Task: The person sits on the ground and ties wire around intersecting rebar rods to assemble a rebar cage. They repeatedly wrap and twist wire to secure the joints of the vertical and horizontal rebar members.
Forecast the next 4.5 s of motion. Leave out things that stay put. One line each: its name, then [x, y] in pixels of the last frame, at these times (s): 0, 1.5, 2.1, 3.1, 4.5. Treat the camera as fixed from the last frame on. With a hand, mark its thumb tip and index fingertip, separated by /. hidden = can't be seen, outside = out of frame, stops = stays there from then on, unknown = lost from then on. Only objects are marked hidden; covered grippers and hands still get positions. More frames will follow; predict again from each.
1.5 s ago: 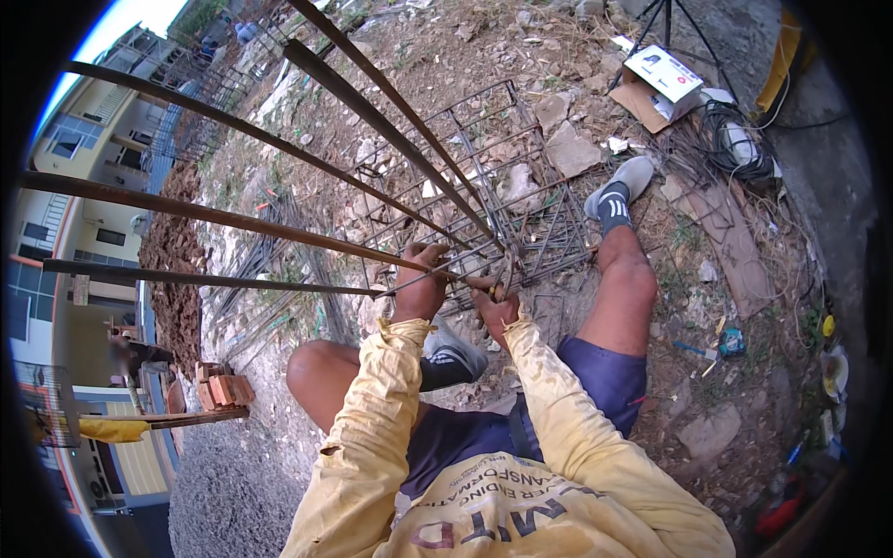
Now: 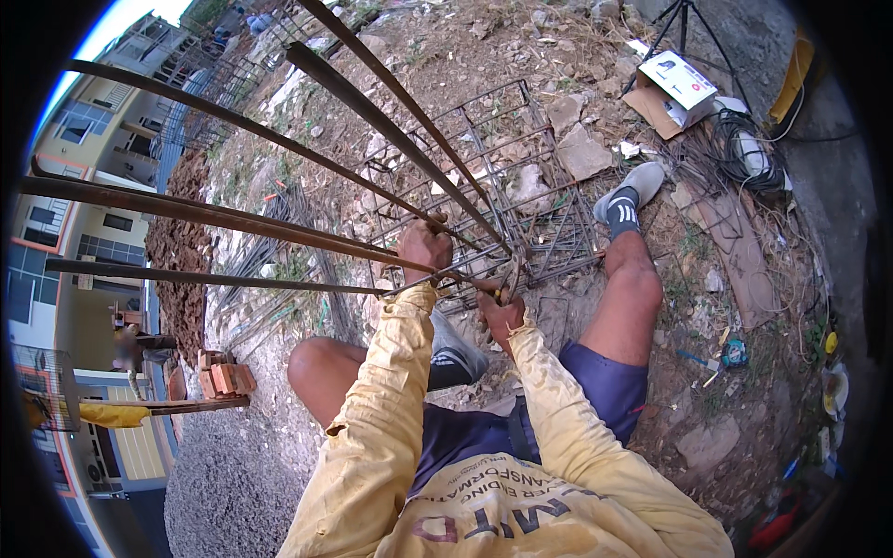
long-handled steel pincers: [508, 282] [514, 284] [511, 287] [514, 290] [538, 319]
left hand: [438, 232]/[440, 219] [442, 255]/[440, 243] [452, 250]/[449, 242] [455, 250]/[455, 244] [462, 242]/[464, 251]
right hand: [480, 296]/[475, 287] [484, 297]/[478, 287] [484, 296]/[477, 285] [489, 295]/[483, 286] [533, 329]/[538, 315]

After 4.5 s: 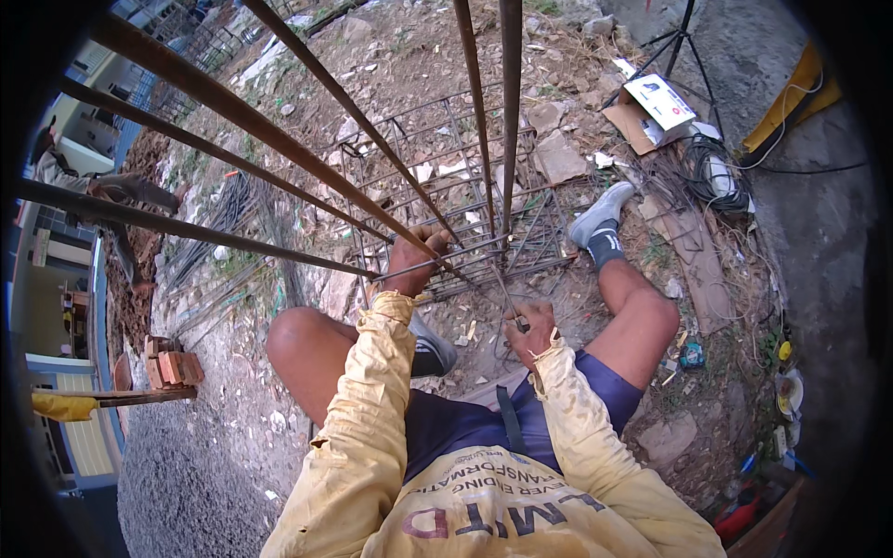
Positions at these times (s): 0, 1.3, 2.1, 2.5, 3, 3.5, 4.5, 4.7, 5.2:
long-handled steel pincers: [515, 314] [504, 284] [485, 288] [498, 277] [487, 284] [498, 304] [501, 309] [501, 291] [492, 279]
left hand: [445, 233]/[444, 242] [446, 238]/[441, 243] [443, 242]/[440, 248] [443, 242]/[441, 251] [437, 240]/[433, 248] [438, 200]/[435, 219] [441, 203]/[429, 215] [442, 202]/[432, 215] [451, 201]/[440, 217]
right hand: [509, 323]/[514, 310] [495, 305]/[482, 275] [491, 305]/[480, 269] [499, 297]/[480, 269] [473, 287]/[484, 299] [484, 288]/[480, 298] [485, 288]/[485, 305] [491, 294]/[508, 274] [499, 285]/[504, 287]

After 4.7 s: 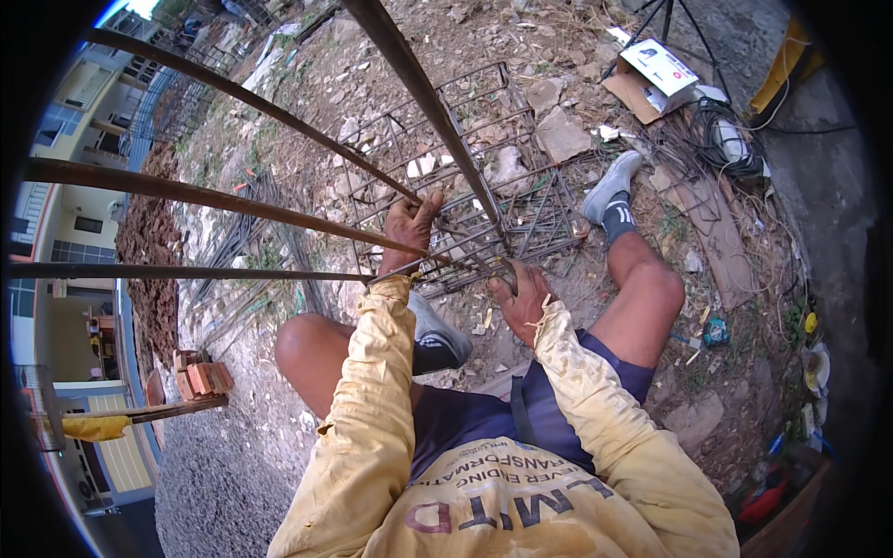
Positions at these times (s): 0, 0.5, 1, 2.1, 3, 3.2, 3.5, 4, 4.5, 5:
long-handled steel pincers: [508, 278] [499, 266] [504, 297] [510, 295] [510, 281] [507, 271] [510, 274] [515, 286] [512, 275] [535, 295]
left hand: [437, 193]/[431, 207] [445, 192]/[439, 209] [428, 206]/[427, 196] [420, 216]/[437, 200] [421, 215]/[433, 203] [412, 236]/[421, 223] [433, 299]/[453, 295] [463, 284]/[482, 284] [488, 281]/[506, 280] [508, 289]/[521, 297]
right hand: [497, 282]/[515, 260] [506, 272]/[513, 273] [494, 276]/[490, 295] [510, 265]/[504, 290] [513, 275]/[505, 280] [510, 272]/[516, 261] [508, 278]/[514, 274] [518, 258]/[517, 289] [514, 271]/[510, 275] [526, 296]/[530, 282]

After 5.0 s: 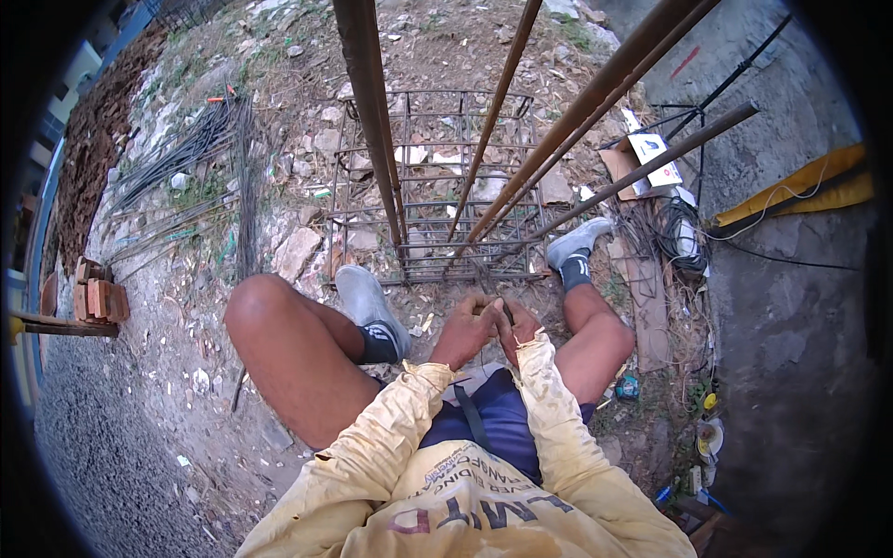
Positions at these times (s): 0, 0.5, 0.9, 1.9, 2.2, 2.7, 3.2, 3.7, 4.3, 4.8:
rebar cage with upright rods and grid base: [435, 202] [435, 202] [435, 202] [435, 202] [435, 202] [447, 196] [400, 159] [399, 195] [407, 191] [374, 199]
long-handled steel pincers: [505, 312] [575, 326] [748, 327] [534, 320] [546, 328] [527, 301] [527, 298] [533, 308] [528, 316] [544, 316]
left hand: [493, 300]/[496, 311] [463, 305]/[461, 312] [477, 322]/[479, 317] [501, 341]/[501, 333] [423, 289]/[400, 253] [310, 166]/[363, 190] [235, 0]/[267, 12] [191, 56]/[230, 47] outside [171, 31]/[184, 12]
right hand: [498, 311]/[502, 300] [593, 346]/[592, 331] [713, 400]/[730, 362] [514, 304]/[518, 301] [545, 309]/[536, 314] [530, 276]/[520, 284] [528, 277]/[520, 283] [533, 285]/[526, 289] [526, 295]/[518, 296] [537, 299]/[532, 305]

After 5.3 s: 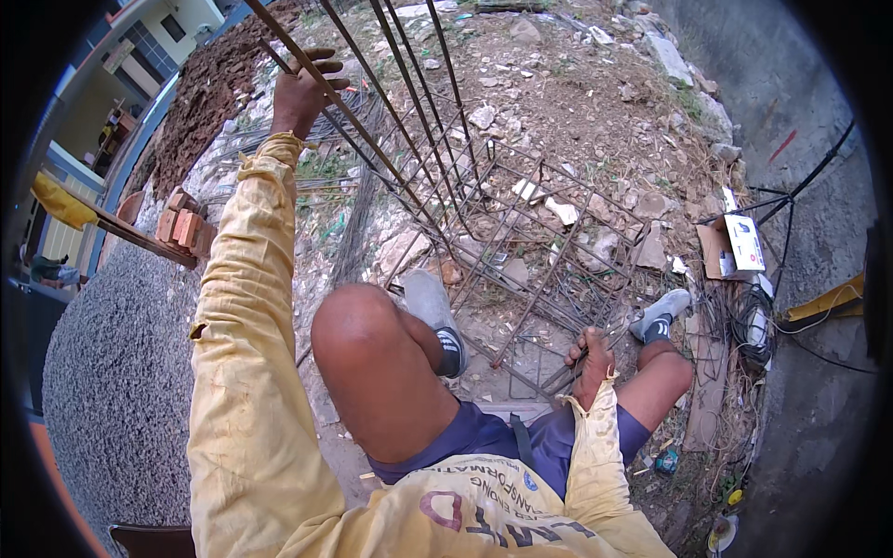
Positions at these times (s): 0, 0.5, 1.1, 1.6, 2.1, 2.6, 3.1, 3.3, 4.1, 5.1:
long-handled steel pincers: [579, 363] [554, 266] [516, 272] [518, 261] [469, 267] [496, 259] [475, 239] [485, 238] [461, 249] [462, 249]
thin tie wire: hidden hidden [474, 276] [440, 247] [435, 239] [429, 243] [439, 241] [435, 243] [436, 241] [435, 227]
left hand: [316, 66]/[333, 51] [333, 136]/[323, 121] [462, 274]/[469, 277] [425, 246]/[430, 248] [410, 226]/[425, 239] [404, 240]/[418, 244] [428, 246]/[426, 242] [420, 242]/[421, 246] [436, 267]/[441, 260] [437, 222]/[429, 219]
right hand: [593, 328]/[588, 333] [534, 265]/[537, 272] [498, 286]/[503, 285] [500, 262]/[501, 266] [466, 276]/[473, 282] [482, 256]/[484, 259] [460, 242]/[463, 243] [467, 243]/[467, 245] [446, 235]/[443, 240] [445, 235]/[441, 238]

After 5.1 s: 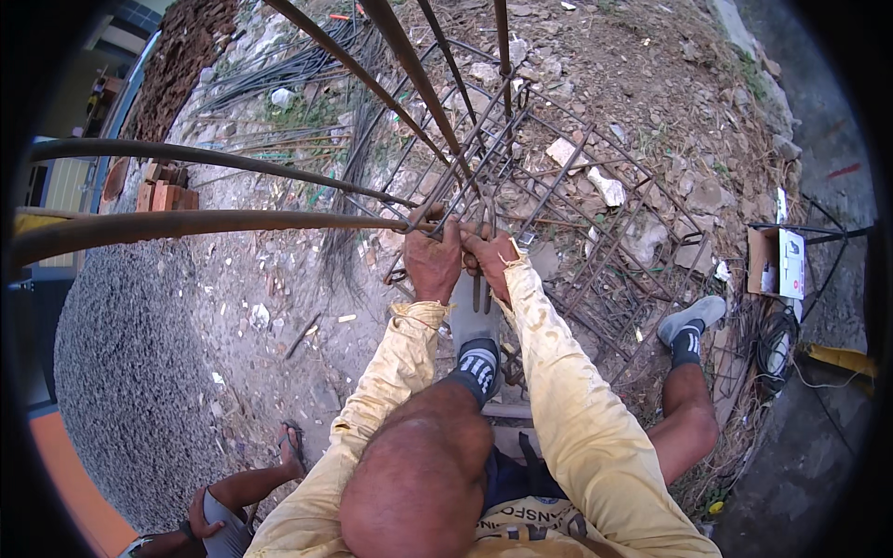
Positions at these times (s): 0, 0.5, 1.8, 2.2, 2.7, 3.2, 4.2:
long-handled steel pincers: [484, 254] [484, 249] [458, 286] [476, 296] [497, 308] [482, 292] hidden
thin tie wire: [449, 223] [452, 223] [444, 240] [448, 243] [458, 243] [452, 246] hidden
left hand: [452, 218]/[440, 212] [449, 229]/[446, 219] [438, 244]/[450, 246] [441, 242]/[451, 246] [448, 246]/[441, 241] [443, 259]/[443, 245] [503, 268]/[494, 262]
right hand: [462, 235]/[457, 236] [461, 236]/[458, 236] [441, 265]/[441, 259] [475, 266]/[473, 264] [489, 315]/[495, 294] [476, 308]/[482, 277] [483, 308]/[495, 310]

